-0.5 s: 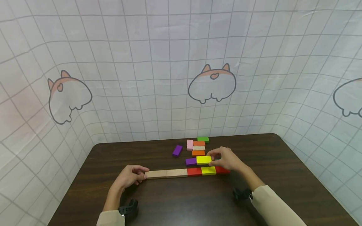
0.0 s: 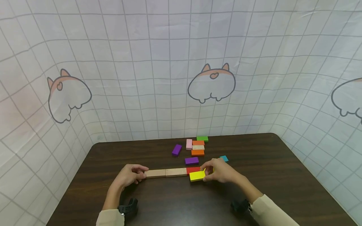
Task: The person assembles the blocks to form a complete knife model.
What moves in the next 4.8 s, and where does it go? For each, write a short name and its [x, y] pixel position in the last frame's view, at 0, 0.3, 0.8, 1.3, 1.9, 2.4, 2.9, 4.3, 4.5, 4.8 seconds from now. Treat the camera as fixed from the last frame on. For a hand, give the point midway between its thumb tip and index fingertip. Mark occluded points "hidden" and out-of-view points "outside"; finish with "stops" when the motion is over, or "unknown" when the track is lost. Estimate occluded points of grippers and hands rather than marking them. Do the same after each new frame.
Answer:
yellow block: [197, 176] [194, 181] [192, 181] [189, 181] [184, 180] stops
right hand: [201, 173] [198, 178] [196, 178] [194, 178] [188, 176] [186, 177] [185, 176] [196, 156] stops

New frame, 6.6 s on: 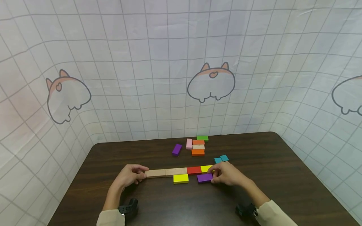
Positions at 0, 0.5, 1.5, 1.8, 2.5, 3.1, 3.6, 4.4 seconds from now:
purple block: [205, 178] [204, 178] [198, 177] stops
right hand: [208, 175] [208, 174] [202, 175] [200, 174] [199, 175] [202, 164] [204, 149] [201, 151]

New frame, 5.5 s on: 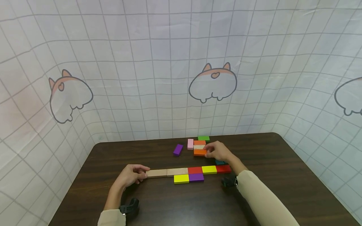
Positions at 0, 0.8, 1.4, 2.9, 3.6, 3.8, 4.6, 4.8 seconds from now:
orange block: [200, 153] [216, 165] [218, 176] [213, 177] stops
right hand: [203, 151] [218, 164] [220, 173] [215, 174] [213, 174] [213, 174] [208, 151] [205, 147]

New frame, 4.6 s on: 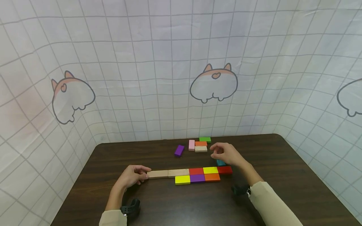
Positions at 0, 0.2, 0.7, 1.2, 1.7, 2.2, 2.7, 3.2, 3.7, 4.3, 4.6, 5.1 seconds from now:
small pale wooden block: [201, 149] [201, 149] [201, 149] [201, 153] [202, 154] [204, 174] [201, 188] [197, 189] [193, 189] [187, 188] [185, 188] [183, 187]
right hand: [210, 152] [206, 148] [204, 148] [204, 152] [205, 154] [208, 172] [204, 185] [201, 185] [198, 186] [192, 185] [189, 185] [188, 185]

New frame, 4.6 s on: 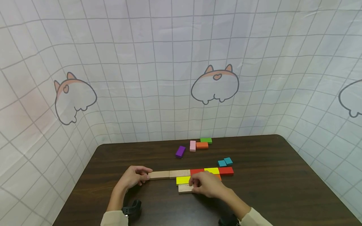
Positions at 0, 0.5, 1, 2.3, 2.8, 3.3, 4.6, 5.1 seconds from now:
orange block: [202, 145] [202, 145] [202, 145] [202, 145] [202, 146] [203, 148] [211, 167] [210, 185]
right hand: [191, 186] [189, 185] [189, 182] [206, 144] [206, 145] [205, 147] [214, 165] [213, 181]

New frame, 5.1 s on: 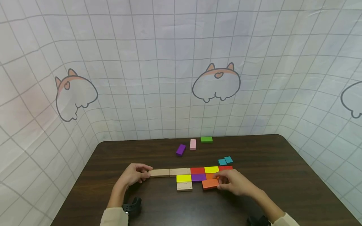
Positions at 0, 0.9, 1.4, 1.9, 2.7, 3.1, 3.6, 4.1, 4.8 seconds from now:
orange block: [210, 184] [208, 187] [203, 186] [200, 185] stops
green block: [206, 139] [206, 139] [206, 139] [206, 139] [206, 139] [206, 139] [206, 139] [206, 141] [212, 145]
right hand: [213, 180] [211, 184] [207, 184] [204, 183] [207, 154] [210, 142] [209, 138] [209, 141] [215, 144]

